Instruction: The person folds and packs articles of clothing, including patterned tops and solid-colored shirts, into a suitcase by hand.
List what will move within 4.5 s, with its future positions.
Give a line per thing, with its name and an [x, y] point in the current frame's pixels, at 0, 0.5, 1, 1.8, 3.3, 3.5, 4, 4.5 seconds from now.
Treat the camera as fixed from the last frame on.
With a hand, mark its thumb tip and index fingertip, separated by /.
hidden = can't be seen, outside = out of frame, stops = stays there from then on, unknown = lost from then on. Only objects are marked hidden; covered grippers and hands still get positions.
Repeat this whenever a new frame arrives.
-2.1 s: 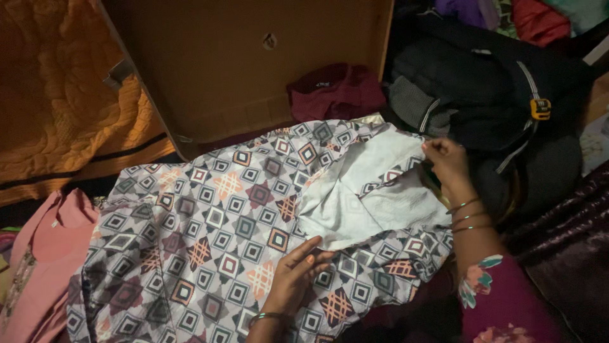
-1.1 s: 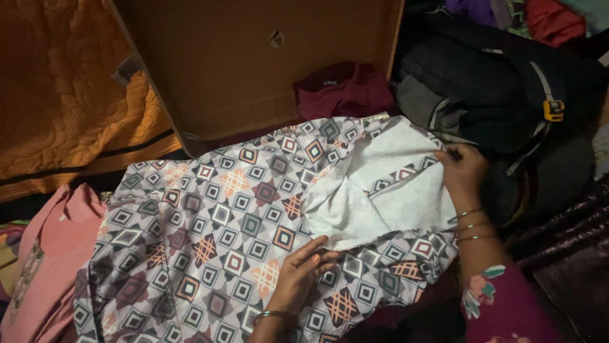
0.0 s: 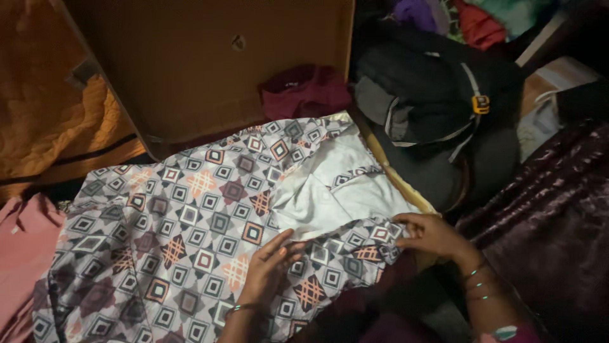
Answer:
grey geometric patterned top: [224, 233] [232, 234] [248, 225] [227, 232] [241, 233] [246, 228] [247, 220] [239, 218]
left hand: [285, 249]/[292, 233] [296, 237]/[302, 217] [412, 214]/[412, 187] [263, 256]/[265, 243] [240, 245]/[242, 230] [178, 182]/[182, 170] [153, 163]/[149, 162] [151, 164]/[137, 146]
right hand: [398, 245]/[393, 224] [384, 251]/[384, 237] [435, 261]/[444, 256] [332, 139]/[337, 146] [330, 98]/[326, 87] [331, 99]/[327, 87] [333, 67]/[335, 63] [352, 94]/[355, 63]

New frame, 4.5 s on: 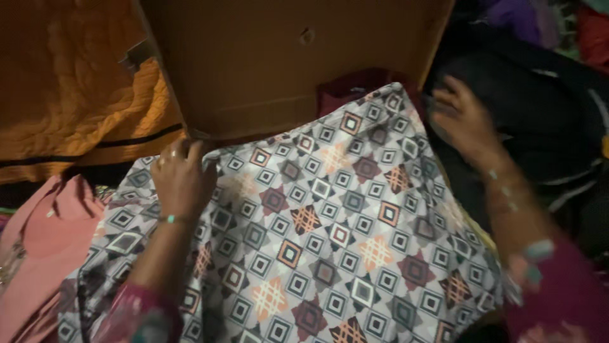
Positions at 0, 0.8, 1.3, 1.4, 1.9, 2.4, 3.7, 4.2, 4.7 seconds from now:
grey geometric patterned top: [290, 238] [281, 232] [291, 238] [288, 241] [295, 246] [289, 245] [299, 242] [305, 243] [302, 252]
left hand: [211, 167]/[202, 147] [194, 275]/[182, 259] [119, 301]/[115, 291] [123, 299]/[118, 288] [126, 297]/[124, 288] [89, 322]/[82, 313] outside outside outside
right hand: [438, 118]/[447, 83] [477, 239]/[476, 228] [490, 269]/[495, 261] [493, 273]/[499, 265] [522, 277]/[527, 279] [502, 268]/[509, 268] [506, 265]/[513, 249] [523, 262]/[530, 246] [533, 257]/[533, 248]

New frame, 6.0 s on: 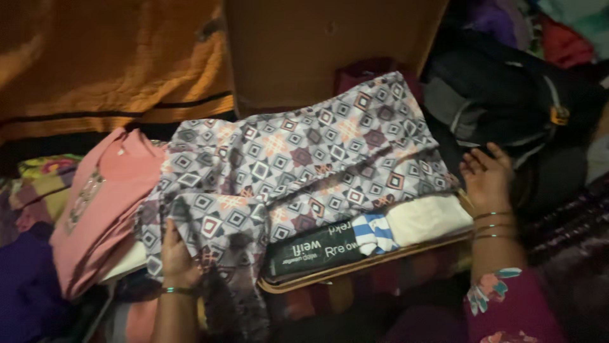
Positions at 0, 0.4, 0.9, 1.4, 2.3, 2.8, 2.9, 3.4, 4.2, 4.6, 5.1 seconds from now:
left hand: [171, 216]/[196, 205] [166, 215]/[187, 202] [173, 213]/[192, 203] [159, 223]/[185, 215] [185, 222]/[213, 209] [173, 226]/[189, 226] [164, 229]/[183, 223] [197, 234]/[161, 209] [168, 229]/[166, 226] [173, 227]/[168, 223] [175, 231]/[173, 224]
right hand: [481, 155]/[491, 145] [450, 183]/[450, 178] [470, 182]/[474, 175] [391, 162]/[401, 138] [233, 297]/[238, 294] [310, 230]/[305, 227] [315, 208]/[308, 204] [289, 192]/[284, 188] [408, 152]/[398, 147] [389, 137]/[383, 133] [355, 159]/[342, 152]

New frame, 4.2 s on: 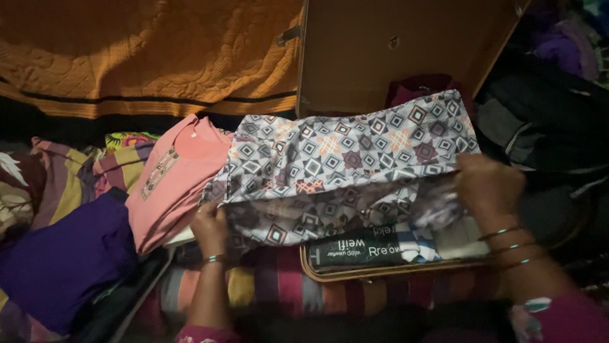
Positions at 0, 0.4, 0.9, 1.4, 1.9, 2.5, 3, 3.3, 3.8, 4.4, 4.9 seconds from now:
left hand: [222, 207]/[220, 204] [226, 206]/[222, 202] [228, 210]/[227, 203] [228, 209]/[227, 203] [225, 210]/[224, 204] [229, 219]/[232, 212] [229, 220]/[236, 215] [229, 215]/[235, 208] [264, 209]/[261, 195] [263, 206]/[261, 205] [254, 201]/[251, 198]
right hand: [464, 169]/[454, 163] [442, 153]/[436, 149] [403, 170]/[390, 162] [418, 161]/[414, 154] [425, 139]/[415, 132] [460, 148]/[459, 151] [489, 204]/[491, 179] [486, 190]/[500, 181] [488, 176]/[501, 163] [468, 171]/[460, 160] [470, 181]/[462, 177]

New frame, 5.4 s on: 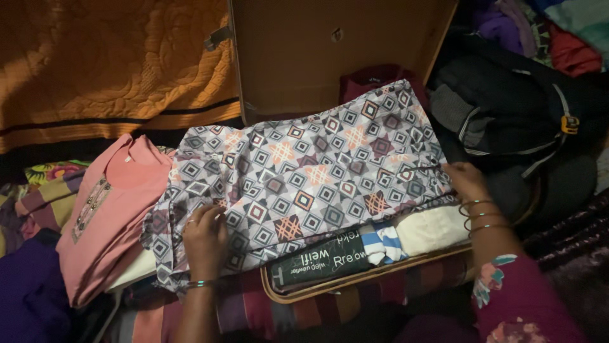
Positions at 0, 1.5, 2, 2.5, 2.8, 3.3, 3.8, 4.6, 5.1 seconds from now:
left hand: [222, 217]/[221, 210] [269, 227]/[263, 189] [246, 228]/[246, 206] [240, 219]/[235, 204] [238, 219]/[232, 205] [231, 221]/[222, 206] [247, 216]/[246, 195] [278, 216]/[274, 202] [299, 229]/[287, 196]
right hand: [444, 165]/[445, 169] [394, 208]/[394, 201] [383, 206]/[385, 200] [352, 238]/[352, 212] [358, 224]/[352, 215] [366, 224]/[350, 212] [363, 223]/[345, 208] [379, 209]/[372, 195] [399, 201]/[410, 177]

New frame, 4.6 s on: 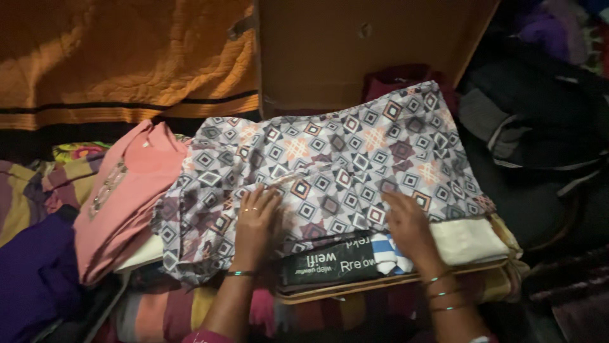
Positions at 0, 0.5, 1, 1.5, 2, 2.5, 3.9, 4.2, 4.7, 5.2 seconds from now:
grey geometric patterned top: [319, 179] [316, 181] [312, 182] [326, 174] [312, 188] [318, 184] [304, 200] [311, 199] stops
left hand: [284, 212]/[281, 197] [305, 226]/[295, 192] [301, 225]/[290, 192] [257, 193]/[255, 180] [171, 157]/[158, 153] [199, 140]/[191, 147] [165, 225]/[171, 221] [161, 222]/[171, 221] [173, 207]/[165, 221] [164, 206]/[153, 203]
right hand: [389, 213]/[382, 198] [410, 205]/[423, 181] [409, 204]/[417, 183] [424, 202]/[439, 181] [371, 142]/[366, 126] [355, 106]/[349, 97] [466, 179]/[462, 180] [471, 166]/[467, 157] [449, 132]/[457, 126] [469, 126]/[465, 123]

